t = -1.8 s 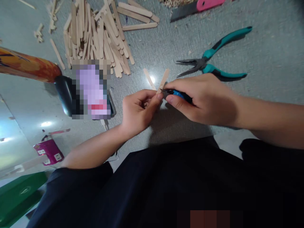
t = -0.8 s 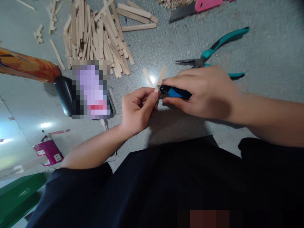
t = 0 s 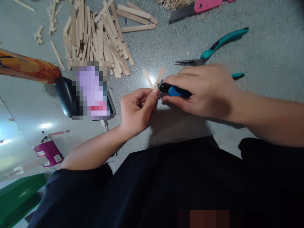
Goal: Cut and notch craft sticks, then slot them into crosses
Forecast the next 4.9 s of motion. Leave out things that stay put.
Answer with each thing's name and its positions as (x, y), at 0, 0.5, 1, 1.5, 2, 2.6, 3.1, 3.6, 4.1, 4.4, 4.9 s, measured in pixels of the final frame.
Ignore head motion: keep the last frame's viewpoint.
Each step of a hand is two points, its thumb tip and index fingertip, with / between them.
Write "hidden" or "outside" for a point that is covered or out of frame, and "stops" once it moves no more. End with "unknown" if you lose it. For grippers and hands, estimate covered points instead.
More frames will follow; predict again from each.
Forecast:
blue utility knife: (181, 92) (182, 87) (179, 93) (188, 73) (179, 73) hidden hidden (170, 77) stops
wooden craft stick: (158, 83) (159, 85) (158, 84) (149, 80) (142, 80) (127, 83) (135, 78) (143, 81) (149, 93) (156, 89) (162, 102)
wooden craft stick: (149, 80) (149, 80) (149, 80) (149, 80) (149, 80) (147, 95) (139, 95) (150, 92) (154, 100) (154, 101) (151, 104)
left hand: (162, 89)/(159, 100) (164, 89)/(161, 100) (162, 90)/(160, 100) (150, 86)/(152, 94) (144, 83)/(148, 91) (119, 79)/(133, 104) (129, 75)/(132, 102) (131, 70)/(136, 102) (158, 97)/(145, 119) (157, 92)/(156, 108) (174, 108)/(157, 109)
right hand: (164, 96)/(162, 84) (165, 91)/(166, 82) (163, 98)/(164, 89) (171, 76)/(170, 71) (168, 76)/(166, 72) (150, 78)/(151, 81) (160, 89)/(154, 88) (165, 89)/(162, 95) (168, 89)/(170, 96) (165, 94)/(166, 97) (167, 101)/(171, 104)

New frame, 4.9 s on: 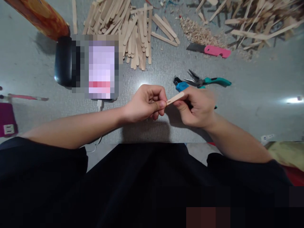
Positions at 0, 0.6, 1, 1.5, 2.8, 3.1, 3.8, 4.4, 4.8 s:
wooden craft stick: (172, 100) (170, 91) (169, 94) (171, 94) (173, 91) (163, 83) (163, 76) stops
wooden craft stick: (175, 93) (174, 94) (168, 97) (165, 98) hidden (198, 75) (166, 93) (172, 94) (176, 94)
left hand: (180, 107)/(163, 106) (173, 95)/(158, 95) (178, 100)/(162, 103) (180, 104)/(159, 103) (165, 101)/(161, 103) (167, 88)/(155, 96) (170, 93)/(158, 93) (179, 102)/(168, 101) (179, 99)/(168, 100)
right hand: (173, 102)/(174, 106) (179, 96)/(172, 95) (177, 96)/(172, 102) (177, 94)/(174, 99) unknown

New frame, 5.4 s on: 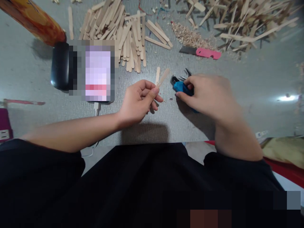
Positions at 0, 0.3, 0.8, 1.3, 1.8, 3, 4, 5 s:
blue utility knife: (183, 89) (186, 84) (176, 77) (174, 80) (173, 82) (174, 84) (178, 79) (190, 67)
wooden craft stick: (160, 82) (155, 78) (149, 73) (149, 72) (151, 75) (151, 77) (152, 77) (150, 75)
left hand: (159, 88)/(154, 92) (156, 84)/(149, 87) (152, 79)/(149, 83) (154, 76)/(151, 85) (152, 81)/(152, 89) (155, 82)/(150, 92) (157, 82)/(154, 90) (151, 75)/(148, 90)
right hand: (180, 94)/(186, 93) (180, 77)/(182, 83) (176, 98)/(174, 55) (172, 90)/(167, 70) (171, 88)/(163, 73) (173, 89)/(165, 76) (175, 87)/(169, 71) (185, 80)/(186, 53)

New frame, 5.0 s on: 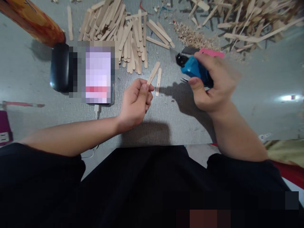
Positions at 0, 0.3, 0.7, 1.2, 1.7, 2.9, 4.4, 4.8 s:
blue utility knife: (194, 68) (176, 85) (179, 81) (177, 85) (178, 83) (180, 84) (178, 87) (179, 87)
left hand: (153, 78)/(150, 92) (152, 78)/(148, 91) (155, 77)/(150, 91) (154, 77)/(148, 90) (156, 79)/(149, 90) (154, 82)/(147, 82) (154, 77)/(146, 85) (157, 79)/(148, 86)
right hand: (188, 82)/(189, 54) (174, 94)/(166, 76) (178, 89)/(172, 72) (177, 91)/(170, 76) (178, 91)/(171, 74) (181, 86)/(171, 85) (180, 82)/(167, 83) (178, 84)/(167, 86)

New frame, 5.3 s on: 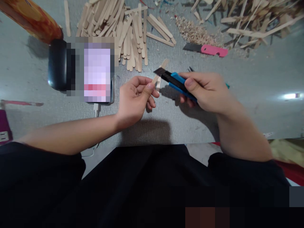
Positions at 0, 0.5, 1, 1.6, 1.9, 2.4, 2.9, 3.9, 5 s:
blue utility knife: (180, 83) (179, 83) (176, 92) (179, 82) (177, 85) (178, 84) (184, 73) (193, 75) (193, 75)
wooden craft stick: (159, 83) (159, 83) (159, 83) (159, 83) (159, 83) (159, 83) (159, 83) (162, 92) (180, 98)
wooden craft stick: (158, 75) (158, 75) (158, 76) (157, 74) (156, 72) (157, 72) (173, 97) (154, 78) (163, 86)
left hand: (160, 79)/(151, 86) (159, 78)/(151, 85) (160, 77)/(151, 85) (159, 77)/(151, 84) (159, 77)/(149, 84) (159, 78)/(149, 84) (164, 100)/(162, 99) (159, 85)/(147, 88) (158, 100)/(155, 102)
right hand: (180, 80)/(168, 83) (181, 78)/(167, 82) (175, 86)/(164, 91) (181, 80)/(168, 83) (172, 94)/(170, 77) (173, 92)/(171, 77) (177, 80)/(179, 71) (162, 83)/(159, 86) (167, 95)/(165, 98)

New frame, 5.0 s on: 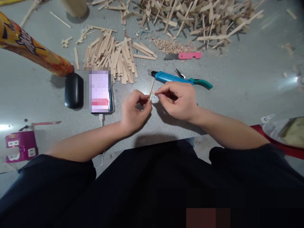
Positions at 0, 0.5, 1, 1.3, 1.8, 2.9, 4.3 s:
wooden craft stick: (154, 94) (152, 91) (152, 94) (152, 96) (151, 98) (160, 102) (148, 98)
wooden craft stick: (152, 91) (151, 89) (152, 92) (154, 93) (154, 95) (156, 104) (153, 91)
left hand: (150, 103)/(148, 105) (154, 94)/(149, 96) (156, 97)/(150, 101) (159, 99)/(152, 102) (159, 100)/(152, 104) (157, 103)/(154, 102) (159, 99)/(150, 98)
right hand: (155, 96)/(155, 100) (157, 93)/(154, 90) (158, 96)/(159, 101) (158, 97)/(158, 101) (157, 97)/(156, 102) (155, 102)/(150, 95) (156, 99)/(156, 102)

